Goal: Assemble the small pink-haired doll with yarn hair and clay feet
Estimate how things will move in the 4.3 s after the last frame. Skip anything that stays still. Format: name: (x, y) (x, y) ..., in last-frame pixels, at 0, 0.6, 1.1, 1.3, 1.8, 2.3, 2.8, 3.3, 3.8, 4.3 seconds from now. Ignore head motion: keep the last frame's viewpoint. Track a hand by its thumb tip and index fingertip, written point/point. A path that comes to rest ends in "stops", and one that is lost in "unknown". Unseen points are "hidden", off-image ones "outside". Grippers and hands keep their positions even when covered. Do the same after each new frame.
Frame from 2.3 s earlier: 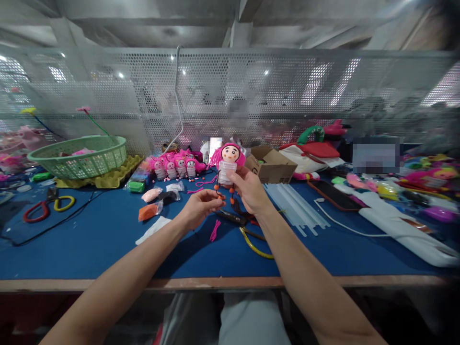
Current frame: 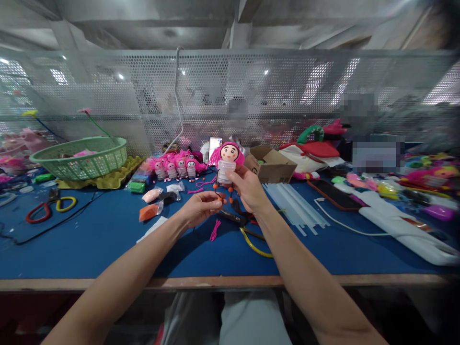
pink-haired doll with orange clay feet: (227, 168) (216, 171) stops
left hand: (224, 203)/(224, 199) (221, 200)/(217, 200) (215, 199)/(212, 198) (215, 199)/(212, 200) (214, 198)/(212, 197) (214, 198)/(214, 198) (215, 199)/(213, 200) (215, 199)/(214, 200) (216, 200)/(214, 200) (217, 200)/(217, 199)
right hand: (227, 171)/(225, 168) (216, 175)/(216, 172) stops

